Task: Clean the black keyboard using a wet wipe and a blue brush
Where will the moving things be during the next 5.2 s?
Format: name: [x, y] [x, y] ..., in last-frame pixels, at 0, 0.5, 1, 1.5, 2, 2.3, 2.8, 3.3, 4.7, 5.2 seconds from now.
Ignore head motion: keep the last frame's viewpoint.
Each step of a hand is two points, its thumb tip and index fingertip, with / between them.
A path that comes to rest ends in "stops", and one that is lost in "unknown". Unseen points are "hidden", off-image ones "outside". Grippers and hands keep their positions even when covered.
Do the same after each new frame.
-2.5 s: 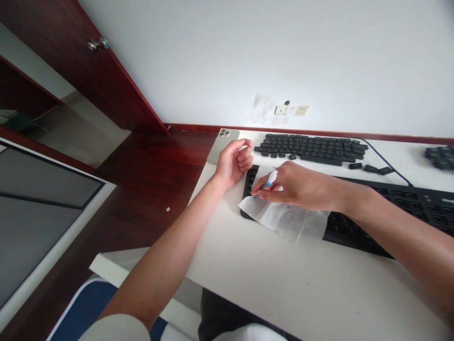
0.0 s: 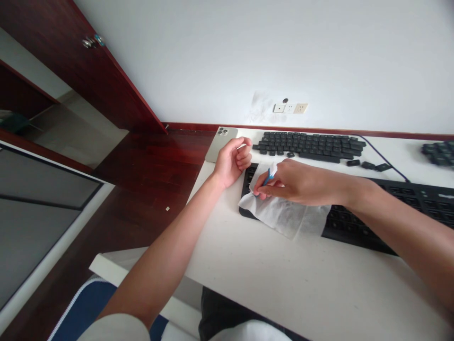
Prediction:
white wet wipe: [287, 212] [287, 212] [284, 203] [299, 201] [329, 211] stops
small blue brush with white bristles: [267, 179] [269, 179] [283, 171] [338, 227] [434, 209] outside [321, 172] [278, 172] [268, 180] [266, 180]
right hand: [260, 192]/[258, 200] [258, 195]/[261, 203] [268, 173]/[263, 184] [331, 226]/[304, 218] [395, 201]/[365, 186] [415, 128]/[342, 154] [293, 179]/[286, 178] [291, 177]/[284, 181] [273, 180]/[269, 187] [270, 176]/[263, 184]

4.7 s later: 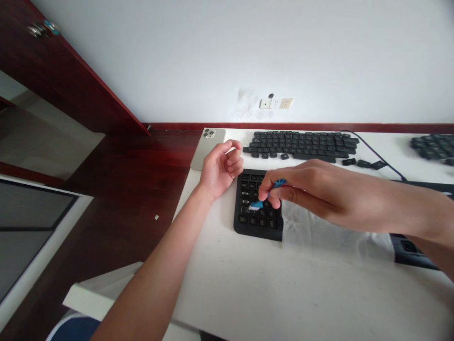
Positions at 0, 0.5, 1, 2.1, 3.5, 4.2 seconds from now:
white wet wipe: [332, 225] [332, 225] [332, 225] [332, 225] [332, 225] [279, 221]
small blue brush with white bristles: [265, 196] [263, 196] [259, 195] [259, 193] [310, 154] [305, 236]
right hand: [273, 199]/[267, 204] [269, 193]/[260, 201] [260, 193]/[260, 201] [257, 189]/[257, 200] [303, 164]/[295, 177] [278, 252]/[245, 228]

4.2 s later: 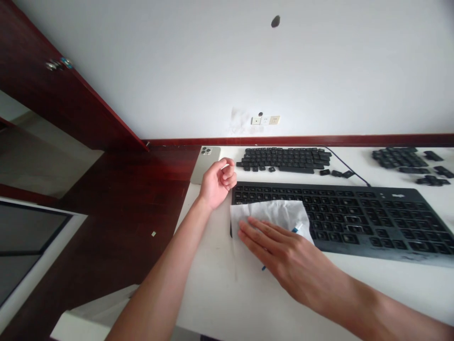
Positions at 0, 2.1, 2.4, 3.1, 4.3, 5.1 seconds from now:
white wet wipe: [268, 225] [330, 234] [284, 222] [258, 213] [260, 218] [259, 220]
small blue brush with white bristles: [289, 237] [355, 247] [310, 222] [260, 196] [247, 166] [245, 191]
right hand: [268, 253]/[240, 234] [325, 238]/[308, 229] [285, 213]/[276, 213] [260, 199]/[250, 197] [245, 185]/[248, 192] [244, 202]/[245, 205]

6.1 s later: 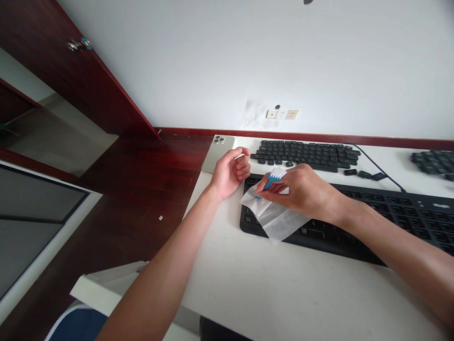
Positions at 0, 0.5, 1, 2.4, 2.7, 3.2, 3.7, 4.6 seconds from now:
white wet wipe: [275, 214] [275, 214] [276, 214] [274, 217] [278, 212] [299, 215] [325, 218] [325, 218]
small blue brush with white bristles: [270, 182] [266, 189] [271, 185] [271, 192] [284, 184] [312, 191] [349, 199] hidden
right hand: [259, 190]/[263, 194] [256, 196]/[261, 200] [261, 195]/[261, 199] [264, 203]/[260, 206] [271, 197]/[272, 207] unknown

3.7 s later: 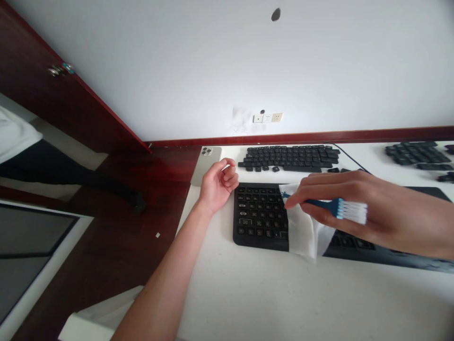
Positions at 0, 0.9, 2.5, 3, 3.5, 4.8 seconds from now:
small blue brush with white bristles: [328, 205] hidden [247, 251] [246, 224] [246, 202] [266, 186]

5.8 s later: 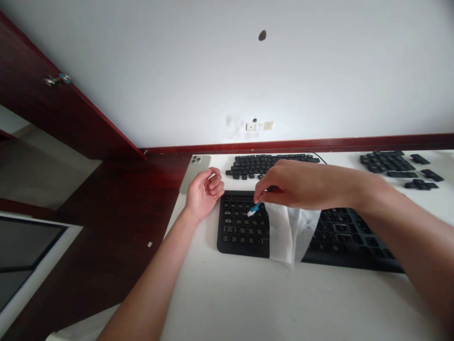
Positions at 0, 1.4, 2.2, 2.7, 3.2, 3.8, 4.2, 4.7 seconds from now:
white wet wipe: [291, 227] [291, 227] [291, 227] [287, 229] [274, 229] [272, 235] [274, 230] [288, 238]
small blue brush with white bristles: [255, 208] [261, 206] [246, 198] [256, 198] [245, 201] [239, 208] [248, 204] [266, 203]
right hand: [264, 193]/[257, 203] [287, 208]/[287, 224] [273, 201]/[267, 209] [264, 200]/[264, 201] [252, 203]/[256, 207] [254, 202]/[253, 206] [267, 198]/[263, 203] [276, 210]/[278, 208]

